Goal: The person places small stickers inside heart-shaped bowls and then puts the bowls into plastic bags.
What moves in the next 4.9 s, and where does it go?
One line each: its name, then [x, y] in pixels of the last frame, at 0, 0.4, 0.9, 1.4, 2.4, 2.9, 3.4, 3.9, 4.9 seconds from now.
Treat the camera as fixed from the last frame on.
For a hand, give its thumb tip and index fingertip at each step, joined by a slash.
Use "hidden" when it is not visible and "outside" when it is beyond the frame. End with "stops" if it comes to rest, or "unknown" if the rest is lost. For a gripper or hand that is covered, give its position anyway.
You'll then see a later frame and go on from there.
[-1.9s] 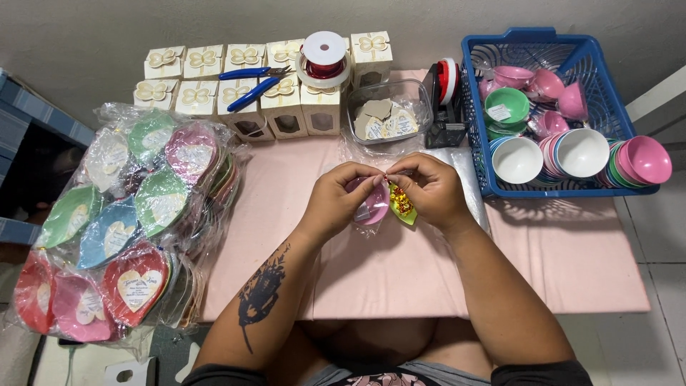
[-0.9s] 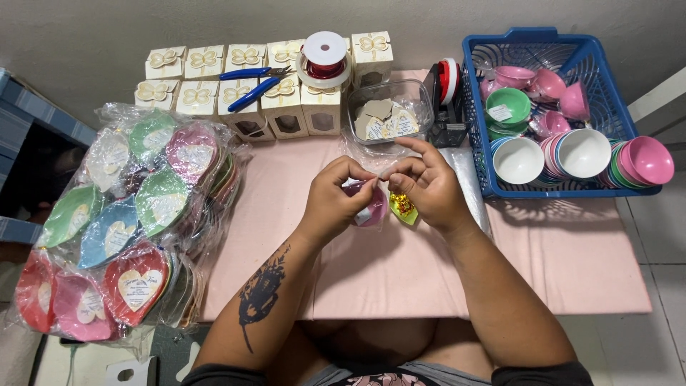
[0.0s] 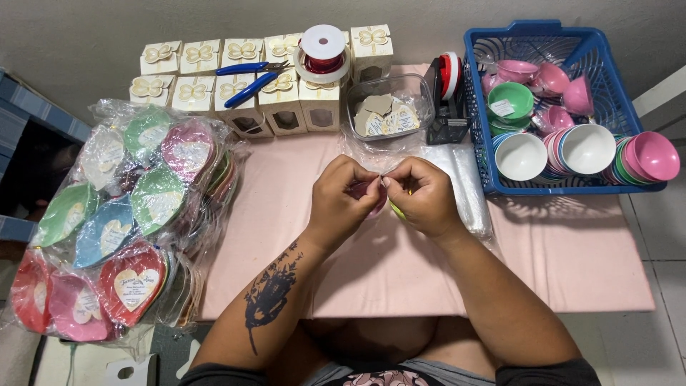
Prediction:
pink bowl in clear plastic bag: [370, 196] [368, 197] hidden hidden [373, 205] [370, 208] [365, 213] [378, 200] [373, 200]
left hand: [377, 180]/[373, 177] [375, 180]/[373, 185] [381, 174]/[379, 179] [363, 165]/[366, 168] [383, 180]/[381, 173] [377, 175]/[376, 177] [377, 178]/[376, 187] [388, 180]/[383, 172] [380, 184]/[375, 184]
right hand: [384, 179]/[388, 176] [385, 181]/[388, 180] [389, 173]/[389, 172] [378, 198]/[370, 168] [389, 173]/[390, 166] [387, 175]/[387, 171] [385, 180]/[387, 178] [395, 167]/[395, 164] [387, 175]/[386, 174]

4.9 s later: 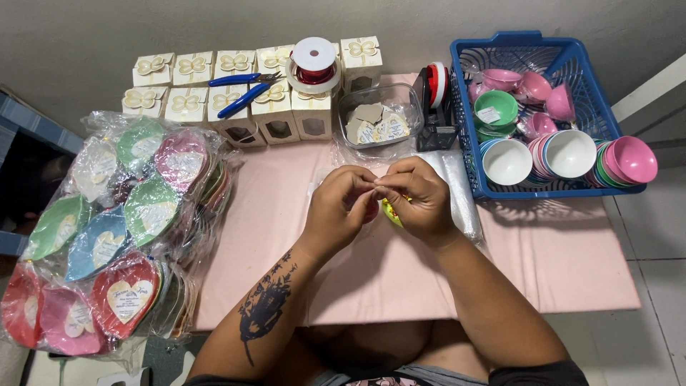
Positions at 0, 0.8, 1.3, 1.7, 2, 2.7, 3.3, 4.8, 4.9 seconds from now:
pink bowl in clear plastic bag: [368, 207] [376, 221] [381, 189] [366, 146] [374, 149] [541, 95] stops
left hand: [374, 191]/[369, 191] [372, 200]/[374, 203] [363, 178]/[365, 159] [340, 171]/[336, 141] [329, 170]/[326, 140] [346, 179]/[352, 160] [426, 247]/[438, 228] [457, 228]/[450, 226] [457, 230]/[451, 228]
right hand: [380, 182]/[379, 181] [373, 193]/[374, 190] [418, 155]/[412, 154] [398, 162]/[399, 153] [408, 158]/[407, 153] [487, 144]/[494, 125] [470, 255]/[466, 248] [467, 221]/[461, 206] [467, 220]/[463, 209]

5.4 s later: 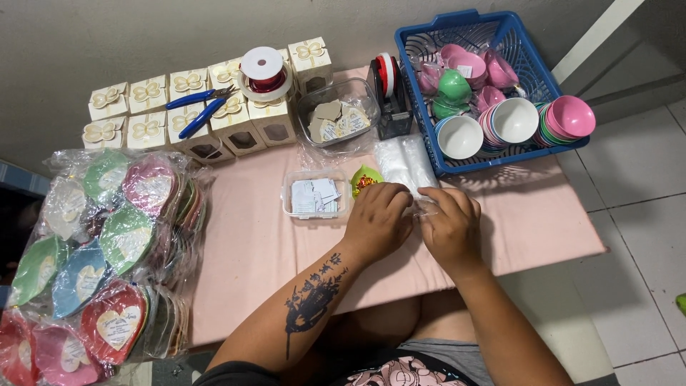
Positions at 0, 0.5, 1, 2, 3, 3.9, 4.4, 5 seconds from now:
clear plastic bag: hidden hidden [433, 223] [472, 243] [345, 191] [333, 180] [333, 186] [325, 189]
left hand: [409, 214]/[406, 204] [410, 216]/[407, 204] [410, 218]/[419, 196] [406, 222]/[412, 199] [339, 180]/[343, 188] [319, 175]/[326, 184] [330, 182]/[334, 196] [299, 200]/[308, 206]
right hand: [426, 205]/[422, 211] [425, 210]/[427, 213] [434, 220]/[434, 225] [524, 235]/[517, 238] [355, 169]/[348, 157] [348, 191]/[339, 156] [344, 186]/[342, 154] [350, 175]/[342, 165]

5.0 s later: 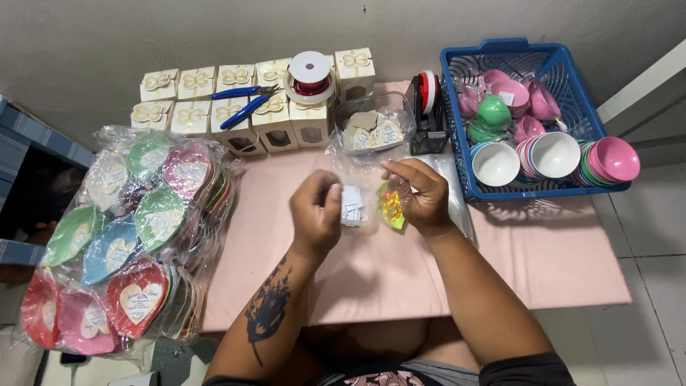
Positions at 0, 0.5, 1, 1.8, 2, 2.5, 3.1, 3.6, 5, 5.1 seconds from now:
clear plastic bag: [362, 184] [353, 178] [350, 177] [376, 174] [371, 167] [373, 167] [376, 166] [374, 165] [369, 169] [367, 169]
small white bowl: [496, 164] [496, 164] [496, 164] [496, 164] [496, 164] [496, 155] [498, 157] [502, 144] [406, 178] [400, 177]
right hand: [389, 175]/[382, 164] [381, 177]/[372, 165] [382, 175]/[370, 165] [406, 163]/[409, 142] [447, 149]/[442, 129] [511, 153]/[522, 144] [508, 149]/[520, 142] [523, 136]/[528, 137] [428, 168]/[430, 164] [422, 168]/[425, 163]

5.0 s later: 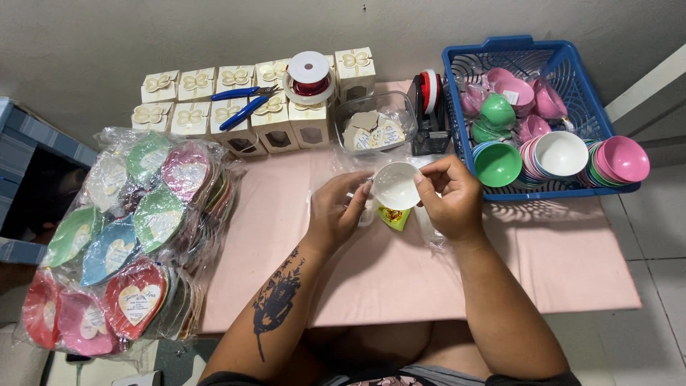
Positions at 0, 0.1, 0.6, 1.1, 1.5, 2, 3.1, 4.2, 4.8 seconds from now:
clear plastic bag: [359, 177] [357, 177] [364, 183] [364, 182] [367, 180] [351, 175] [331, 164] [348, 175] [354, 182]
small white bowl: [398, 186] [391, 185] [373, 189] [390, 185] [365, 181] [359, 175] [315, 169] [329, 180] [342, 184]
left hand: [369, 183]/[369, 175] [371, 185]/[372, 171] [383, 197]/[372, 168] [370, 192]/[373, 163] [365, 191]/[357, 164] [331, 180]/[341, 148] [318, 160]/[315, 151] [333, 171]/[333, 160] [345, 173]/[345, 162]
right hand: [421, 175]/[424, 170] [416, 175]/[419, 170] [399, 187]/[401, 175] [414, 168]/[408, 162] [398, 168]/[391, 163] [383, 161]/[385, 162] [361, 208]/[357, 193] [395, 166]/[392, 165] [381, 174]/[378, 166]

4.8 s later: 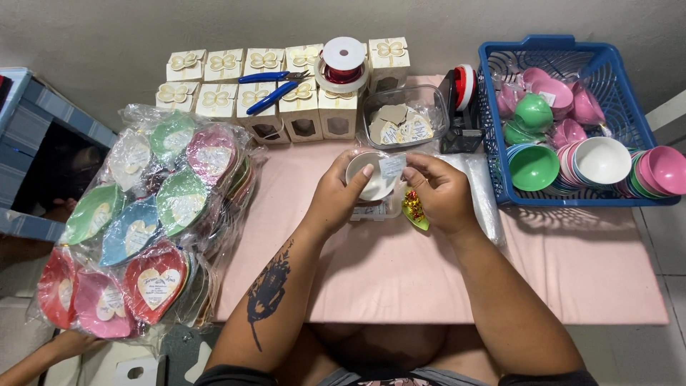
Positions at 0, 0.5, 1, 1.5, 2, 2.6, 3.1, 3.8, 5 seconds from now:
clear plastic bag: [378, 175] [382, 171] [380, 177] [331, 141] [346, 144] [373, 168] [373, 185] [371, 180] [374, 177]
small white bowl: [371, 176] [372, 172] [365, 178] [331, 161] [341, 164] [365, 182] [365, 189] [360, 183] [361, 180]
small white paper sticker: [392, 166] [373, 176] hidden hidden hidden hidden hidden hidden hidden
left hand: [371, 165]/[370, 154] [358, 163]/[361, 154] [385, 189]/[369, 153] [307, 152]/[330, 138] [321, 152]/[348, 141] [365, 181]/[375, 157] [383, 201]/[386, 167] [374, 192]/[375, 165] [376, 191]/[366, 165]
right hand: [407, 168]/[404, 160] [415, 158]/[403, 157] [416, 162]/[403, 162] [359, 218]/[350, 172] [358, 219]/[355, 169] [374, 195]/[372, 175] [380, 186]/[383, 181] [378, 183]/[383, 175] [394, 188]/[386, 153]

